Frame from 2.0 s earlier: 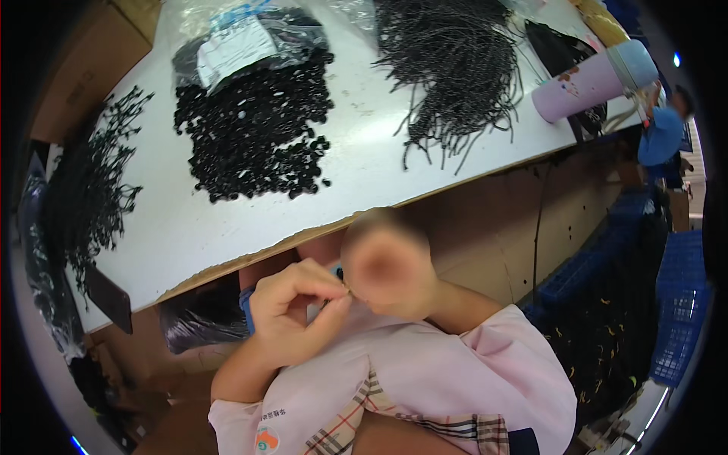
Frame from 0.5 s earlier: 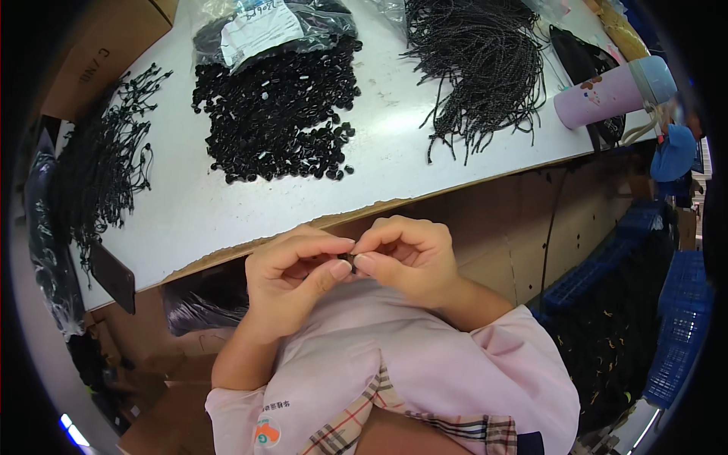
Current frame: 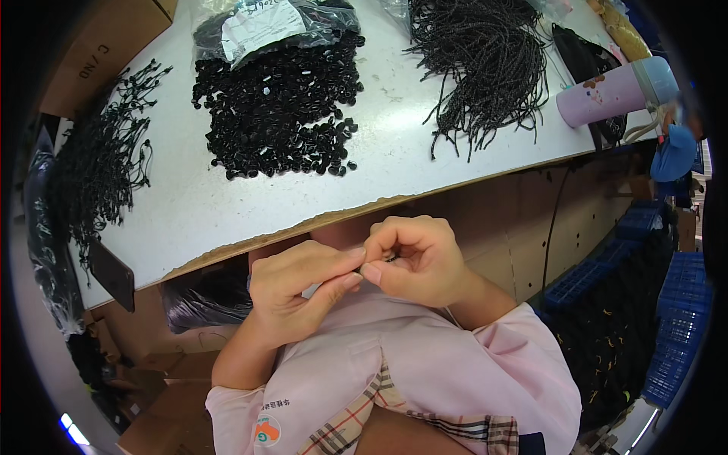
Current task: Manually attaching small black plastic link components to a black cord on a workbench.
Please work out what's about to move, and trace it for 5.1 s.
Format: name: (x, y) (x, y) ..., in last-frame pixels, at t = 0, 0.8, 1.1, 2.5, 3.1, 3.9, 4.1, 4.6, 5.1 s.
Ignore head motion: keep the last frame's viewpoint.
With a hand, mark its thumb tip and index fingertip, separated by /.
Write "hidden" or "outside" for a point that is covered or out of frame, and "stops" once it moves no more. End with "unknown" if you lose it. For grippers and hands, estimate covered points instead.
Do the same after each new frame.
black braided cord: (387, 258) (364, 270) (315, 261) (369, 249) (342, 263) (356, 300) (353, 282) (347, 248) (372, 279)
small black plastic link: hidden hidden hidden hidden (337, 262) (354, 304) (351, 288) (344, 250) (355, 289)
left hand: (351, 273)/(359, 250) (356, 274)/(364, 251) (279, 272)/(286, 254) (352, 247)/(364, 279) (336, 264)/(325, 271) (348, 291)/(355, 279) (349, 284)/(356, 274) (344, 255)/(341, 251) (374, 285)/(364, 276)
right hand: (369, 266)/(372, 265) (369, 266)/(363, 261) (363, 254)/(362, 248) (374, 285)/(375, 277) (351, 267)/(358, 259) (366, 299)/(367, 284) (364, 281)/(362, 266) (367, 263)/(361, 249) (381, 277)/(386, 257)

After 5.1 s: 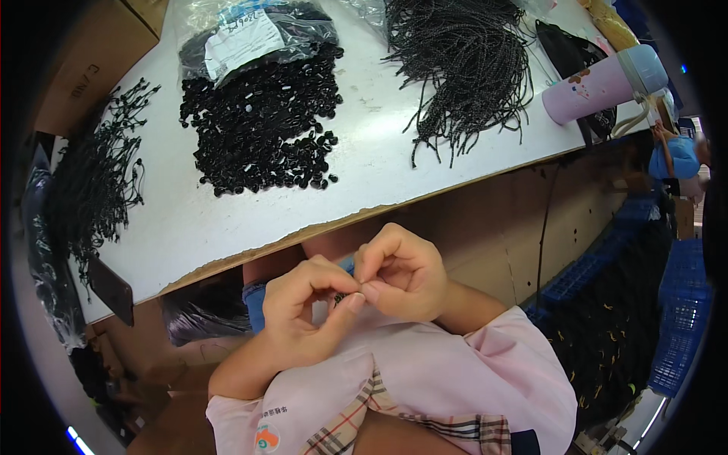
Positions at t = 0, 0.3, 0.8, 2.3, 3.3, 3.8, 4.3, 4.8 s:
black braided cord: hidden hidden hidden (356, 267) (352, 277) (328, 273) (351, 259) (355, 260)
left hand: (357, 295)/(346, 287) (337, 290)/(334, 281) (255, 203)/(246, 189) (346, 274)/(353, 248) (343, 278)/(345, 257) (316, 239)/(315, 232) (353, 264)/(359, 231) (351, 271)/(351, 265)
right hand: (364, 287)/(368, 267) (376, 266)/(367, 242) (460, 163)/(462, 158) (363, 265)/(363, 262) (355, 272)/(348, 266) (339, 273)/(338, 267) (364, 258)/(355, 252) (363, 261)/(360, 256)

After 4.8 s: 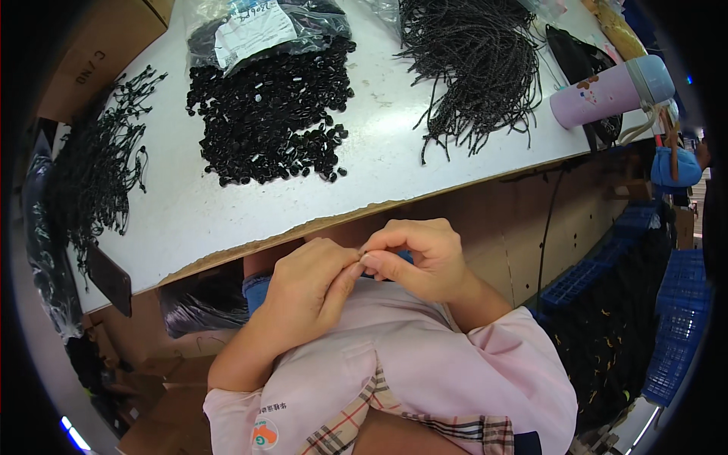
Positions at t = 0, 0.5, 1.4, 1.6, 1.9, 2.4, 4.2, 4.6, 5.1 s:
black braided cord: (362, 255) (355, 264) (363, 291) (355, 276) (354, 259) (353, 254) hidden hidden hidden
small black plastic link: hidden hidden (361, 296) (353, 279) (353, 263) hidden hidden hidden hidden
black braided cord: hidden hidden hidden hidden hidden hidden (414, 196) (415, 199) (411, 212)
left hand: (357, 266)/(357, 260) (345, 253)/(361, 287) (351, 290)/(360, 277) (349, 274)/(350, 264) (347, 259)/(342, 247) (346, 267)/(338, 266) (334, 267)/(341, 239) (344, 275)/(354, 251) (347, 275)/(350, 252)
right hand: (370, 257)/(367, 251) (361, 294)/(363, 288) (369, 287)/(366, 280) (366, 278)/(358, 263) (363, 269)/(360, 255) (377, 264)/(375, 252) (364, 260)/(361, 255) (362, 266)/(361, 260) (361, 267)/(355, 263)

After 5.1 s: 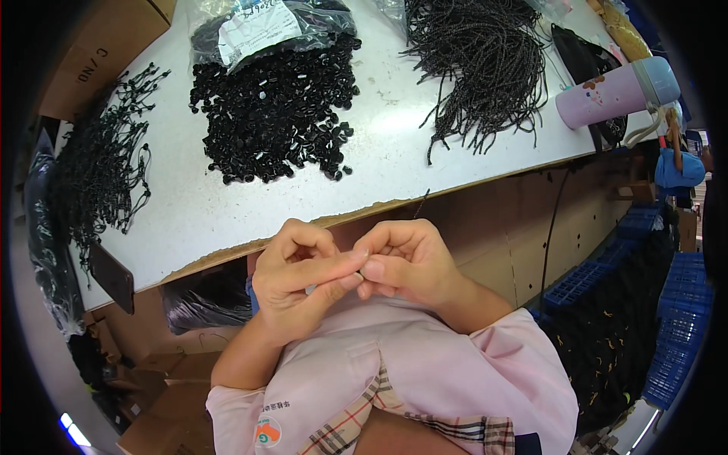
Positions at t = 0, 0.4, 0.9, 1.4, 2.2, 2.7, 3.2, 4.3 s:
black braided cord: (417, 210) (322, 262) (337, 255) (353, 248) (358, 258) (360, 251) (354, 292) (352, 252)
small black plastic link: hidden hidden hidden hidden hidden hidden (352, 297) (352, 251)
left hand: (351, 275)/(355, 251) (300, 267)/(297, 251) (355, 266)/(363, 220) (346, 261)/(350, 251) (352, 271)/(349, 270) (352, 254)/(360, 282) (348, 279)/(346, 270) (346, 255)/(345, 254)
right hand: (366, 267)/(360, 262) (355, 259)/(354, 252) (367, 262)/(353, 254) (364, 246)/(354, 244) (374, 234)/(370, 241) (360, 294)/(365, 290) (365, 273)/(368, 265) (376, 258)/(363, 247)

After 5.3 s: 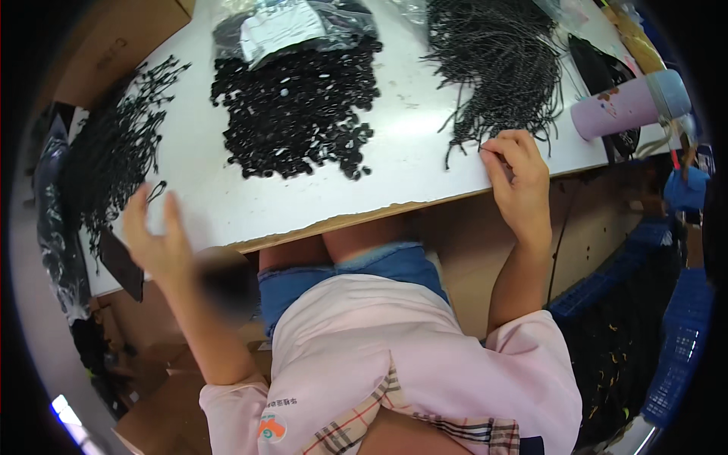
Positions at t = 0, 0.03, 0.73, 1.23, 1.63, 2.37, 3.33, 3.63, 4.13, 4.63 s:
black braided cord: hidden hidden (429, 181) hidden hidden hidden hidden hidden hidden (335, 278)
left hand: (163, 193)/(150, 186) (181, 190)/(171, 183) (233, 174)/(228, 174) (220, 172)/(212, 176) (234, 198)/(230, 193) (320, 254)/(321, 234) (312, 246)/(308, 223) (334, 257)/(331, 226) (311, 220)/(311, 218) (322, 264)/(318, 219)
right hand: (485, 154)/(485, 144) (479, 153)/(480, 146) (361, 245)/(349, 230) (337, 258)/(337, 248) (320, 263)/(327, 260) (331, 254)/(334, 257) (327, 243)/(329, 240) (336, 246)/(334, 246) (330, 271)/(333, 262) (350, 284)/(335, 270)

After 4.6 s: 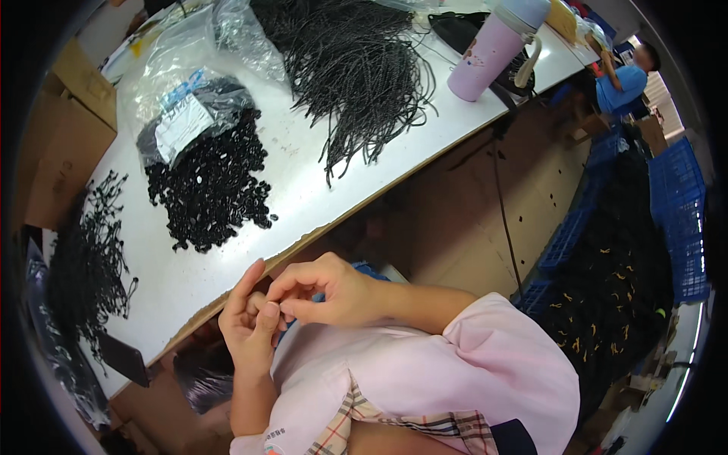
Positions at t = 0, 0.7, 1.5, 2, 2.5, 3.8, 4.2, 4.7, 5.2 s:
black braided cord: (280, 307) (286, 286) (295, 266) (310, 319) (294, 281) hidden hidden hidden hidden
small black plastic link: hidden hidden hidden (309, 323) (296, 291) hidden hidden hidden hidden
black braided cord: hidden hidden hidden hidden hidden hidden (345, 181) (289, 283) (312, 275)
left hand: (267, 299)/(255, 266) (286, 296)/(282, 289) (297, 298)/(298, 311) (307, 318)/(300, 304) (294, 294)/(283, 287) (126, 284)/(112, 277) (173, 254)/(171, 247) (279, 295)/(279, 274) (292, 301)/(291, 281)
right hand: (290, 307)/(275, 299) (292, 286)/(285, 280) (296, 306)/(293, 297) (306, 310)/(307, 301) (306, 295)/(297, 284) (362, 167)/(355, 158) (346, 200)/(343, 193) (301, 285)/(291, 277) (302, 293)/(302, 285)

